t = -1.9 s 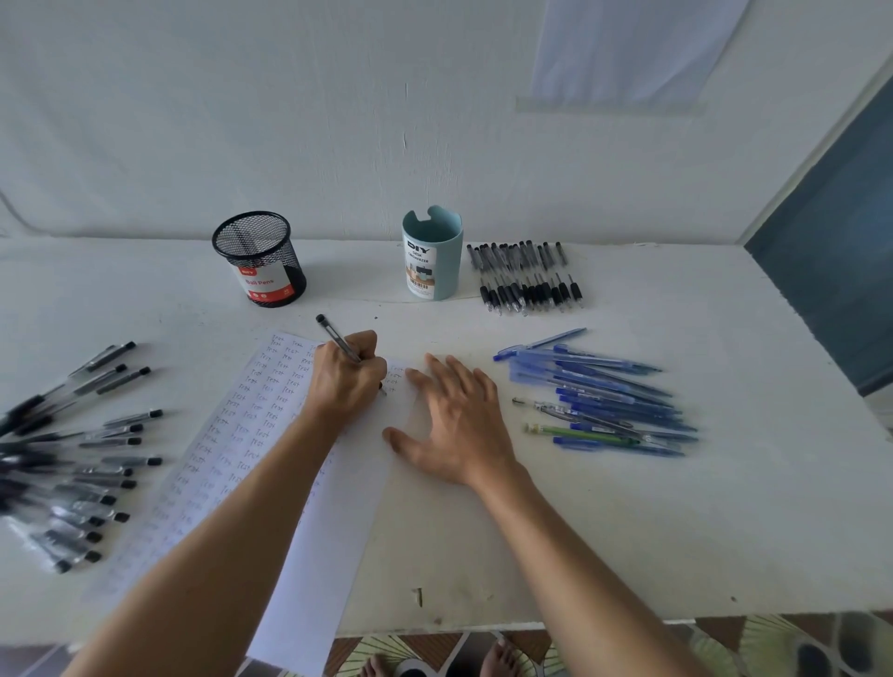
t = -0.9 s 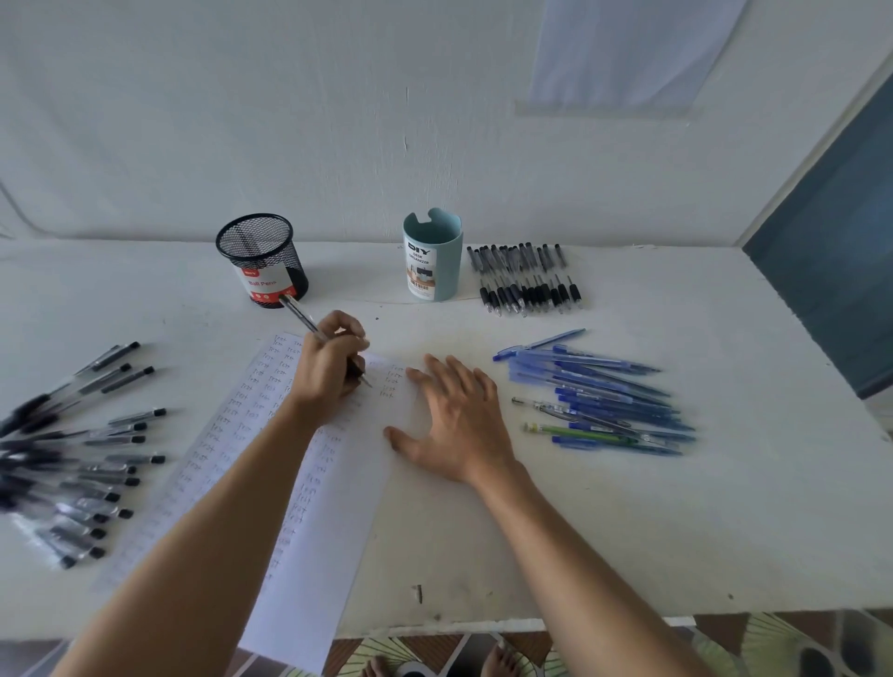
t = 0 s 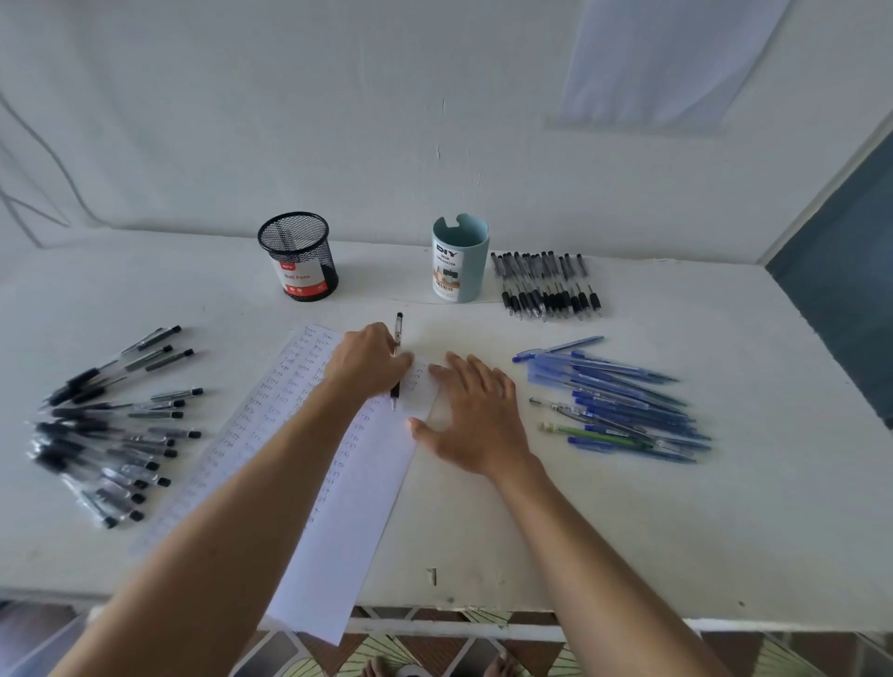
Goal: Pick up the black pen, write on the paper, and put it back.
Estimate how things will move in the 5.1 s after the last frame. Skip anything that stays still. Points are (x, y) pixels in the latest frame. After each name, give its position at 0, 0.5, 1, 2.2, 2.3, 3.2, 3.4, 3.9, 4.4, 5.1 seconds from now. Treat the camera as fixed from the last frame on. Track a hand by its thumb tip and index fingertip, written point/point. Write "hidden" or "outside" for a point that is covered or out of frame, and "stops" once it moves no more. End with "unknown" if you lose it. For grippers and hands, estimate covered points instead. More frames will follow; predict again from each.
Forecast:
black pen with clear barrel: (396, 360) (405, 363) (419, 359) (516, 285) (516, 285) hidden hidden hidden hidden hidden
black pen with clear barrel: (137, 403) (137, 403) (137, 403) (137, 403) (137, 403) (137, 403) (155, 397) (203, 379) (306, 355) (359, 336)
left hand: (410, 352)/(389, 350) (352, 348)/(328, 322) (352, 353)/(334, 326) (352, 352)/(335, 326) (354, 353)/(335, 325) (268, 345)/(270, 314) (221, 385)/(202, 347) (251, 359)/(244, 345) (296, 298)/(326, 340) (357, 306)/(394, 327)
right hand: (413, 418)/(433, 363) (418, 370)/(435, 362) (417, 356)/(429, 357) (513, 281)/(523, 276) (505, 279)/(520, 274) (390, 406)/(420, 357) (389, 409)/(421, 359) (392, 407)/(422, 359) (391, 409)/(420, 358) (414, 419)/(443, 356)

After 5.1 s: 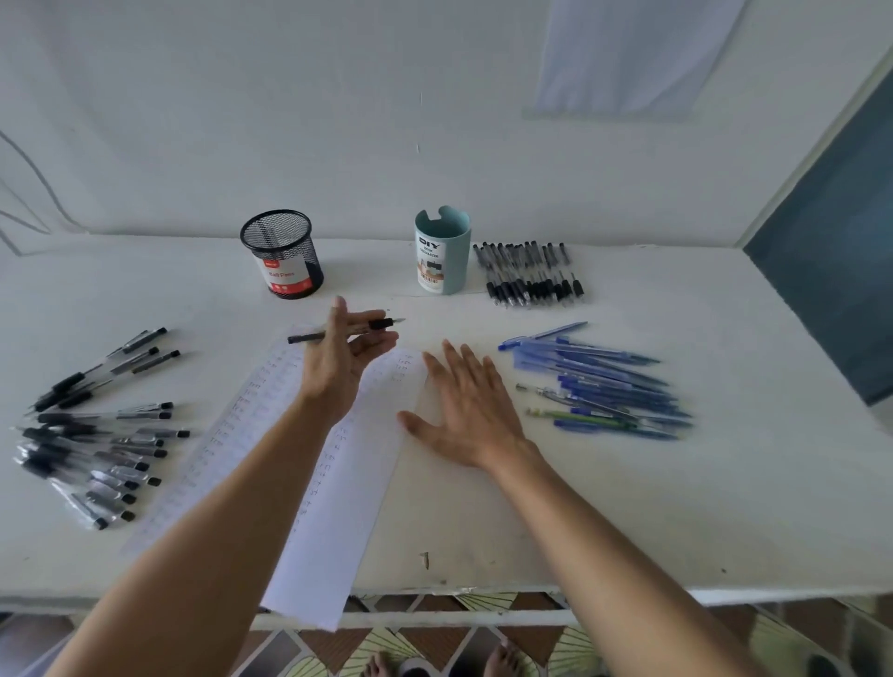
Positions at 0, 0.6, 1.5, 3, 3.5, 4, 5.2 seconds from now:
black pen with clear barrel: (346, 329) (352, 343) (355, 344) (337, 337) (366, 335) (398, 354) (440, 329)
left hand: (343, 299)/(381, 320) (377, 363)/(357, 361) (372, 366)/(359, 361) (357, 314)/(356, 322) (363, 303)/(376, 342) (402, 328)/(380, 324) (357, 339)/(338, 315)
right hand: (404, 409)/(430, 347) (403, 411)/(432, 350) (404, 410)/(432, 350) (403, 410)/(432, 349) (403, 410)/(432, 349) (403, 411)/(432, 349) (441, 338)/(451, 342)

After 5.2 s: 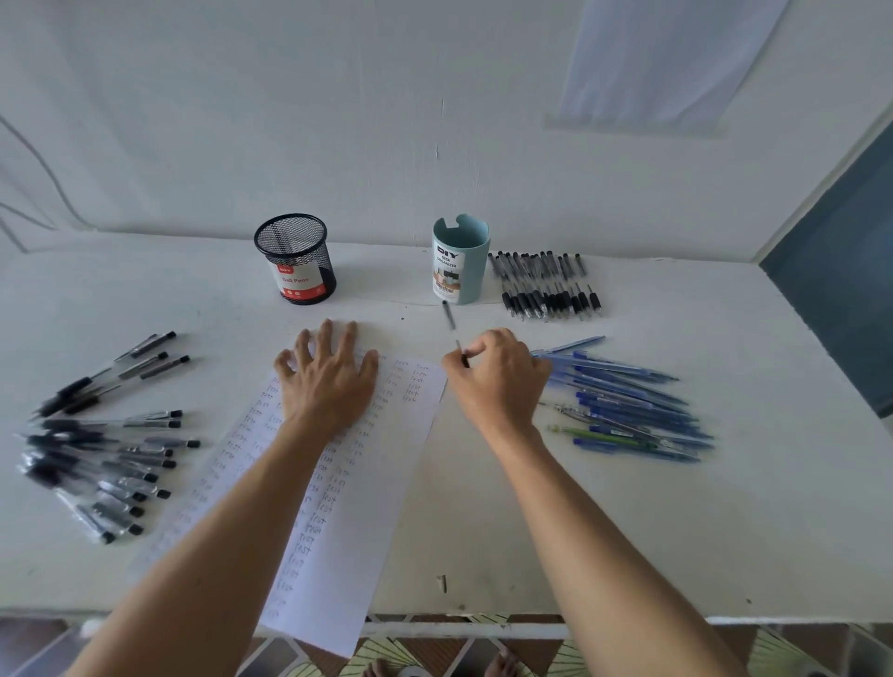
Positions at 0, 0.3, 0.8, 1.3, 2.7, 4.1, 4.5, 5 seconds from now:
black pen with clear barrel: (458, 342) (538, 296) (552, 285) hidden hidden hidden hidden hidden
black pen with clear barrel: (126, 384) (126, 384) (126, 384) (126, 384) (194, 345) (355, 362) (363, 360) (362, 360)
left hand: (370, 349)/(351, 323) (371, 349)/(350, 322) (372, 348)/(351, 322) (371, 349)/(351, 324) (234, 334)/(235, 321) (391, 367)/(379, 375) (384, 380)/(364, 380) (381, 380)/(370, 376)
right hand: (458, 351)/(467, 355) (539, 303)/(544, 310) (556, 292)/(556, 296) (498, 305)/(506, 302) (405, 413)/(418, 369) (400, 452)/(438, 368) stops

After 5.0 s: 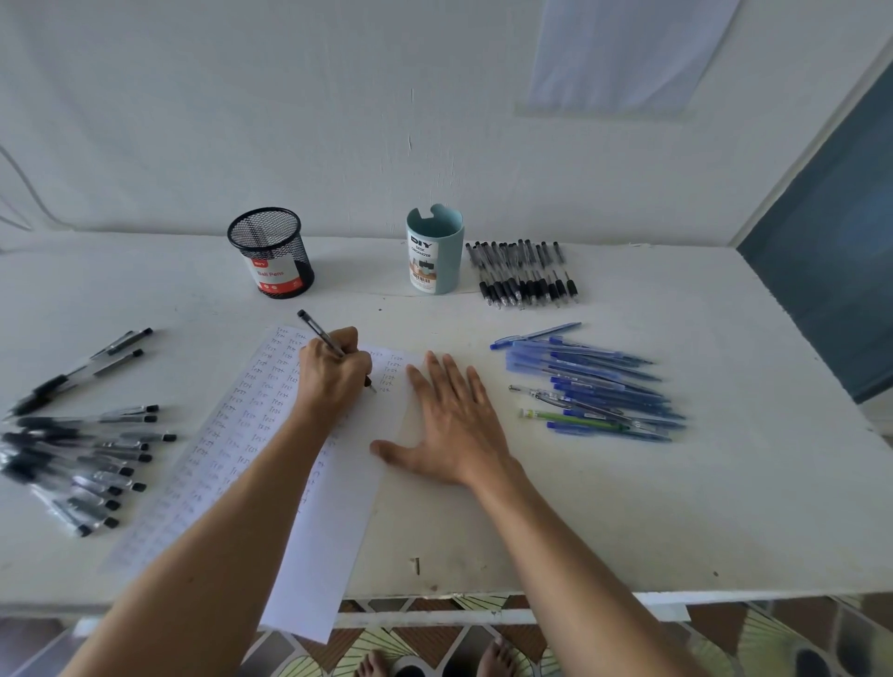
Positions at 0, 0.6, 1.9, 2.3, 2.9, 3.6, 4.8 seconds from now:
black pen with clear barrel: (336, 350) (345, 352) (342, 341) (359, 376) (396, 382) (506, 281) hidden
left hand: (357, 371)/(344, 366) (360, 372)/(347, 368) (339, 306)/(346, 341) (380, 361)/(357, 359) (324, 372)/(316, 352) (326, 373)/(318, 351) (328, 370)/(309, 336)
right hand: (374, 441)/(414, 358) (376, 440)/(414, 358) (376, 438)/(418, 356) (377, 439)/(413, 357) (382, 371)/(415, 359) (513, 283)/(512, 282) (373, 386)/(394, 368)

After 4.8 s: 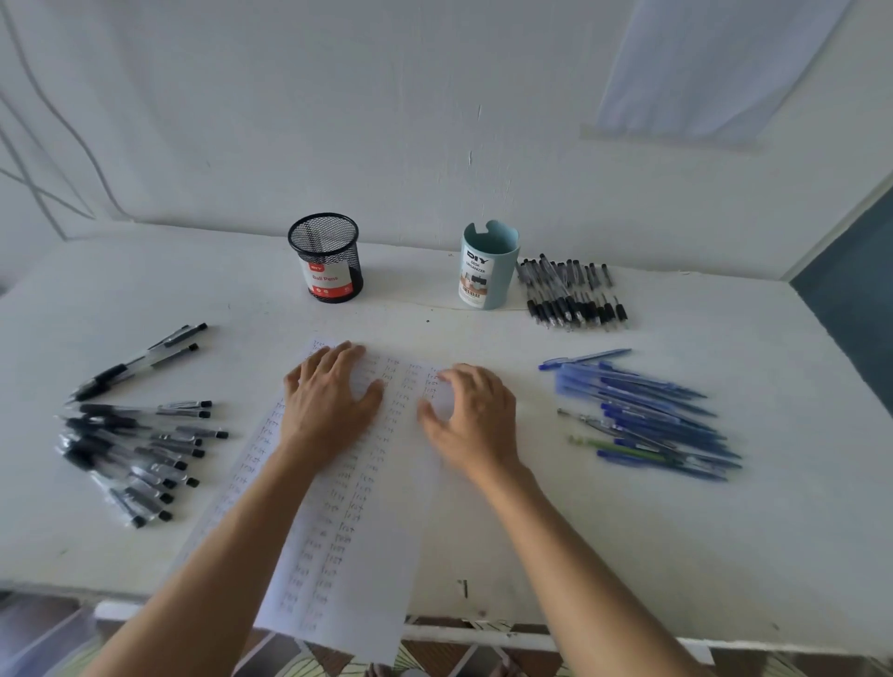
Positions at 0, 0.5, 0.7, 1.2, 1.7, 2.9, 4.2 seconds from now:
black pen with clear barrel: (138, 360) (138, 360) (140, 363) (220, 366) (337, 353) (378, 370) (390, 374)
black pen with clear barrel: (141, 371) (141, 371) (159, 368) (202, 361) stops
left hand: (377, 379)/(358, 343) (251, 340)/(232, 316) (218, 339)/(187, 326) (240, 356)/(252, 350) (323, 304)/(353, 362) (391, 392)/(382, 388) (396, 392)/(395, 390)
right hand: (424, 400)/(442, 382) (409, 420)/(440, 376) (407, 420)/(442, 377) (408, 420)/(440, 378) (416, 422)/(447, 366) (414, 453)/(454, 373) (415, 454)/(454, 374)

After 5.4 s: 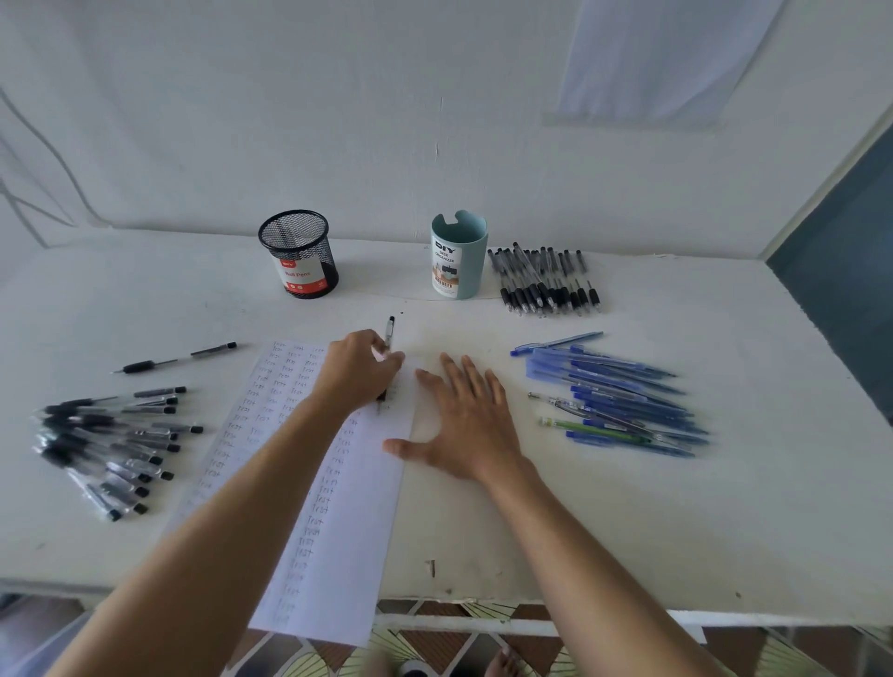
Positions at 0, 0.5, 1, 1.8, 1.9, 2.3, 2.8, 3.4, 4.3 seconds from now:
black pen with clear barrel: (385, 364) (401, 367) (430, 336) (550, 277) (550, 277) hidden hidden hidden hidden
black pen with clear barrel: (176, 359) (176, 359) (176, 359) (176, 359) (176, 359) (176, 359) (176, 359) (231, 354) (313, 349)
white paper with handwriting: (290, 476) (290, 476) (290, 476) (290, 476) (290, 476) (290, 476) (290, 476) (290, 476) (275, 466)
left hand: (400, 349)/(382, 351) (341, 356)/(325, 326) (343, 363)/(330, 335) (345, 365)/(331, 338) (345, 364)/(331, 338) (346, 362)/(331, 335) (252, 362)/(258, 322) (253, 343)/(248, 332) (321, 315)/(351, 305)
right hand: (386, 441)/(422, 363) (404, 377)/(426, 367) (436, 345)/(444, 347) (552, 265)/(555, 276) (550, 266)/(557, 276) (465, 313)/(480, 302) (387, 408)/(412, 356) (388, 409)/(416, 360) (378, 425)/(415, 361)

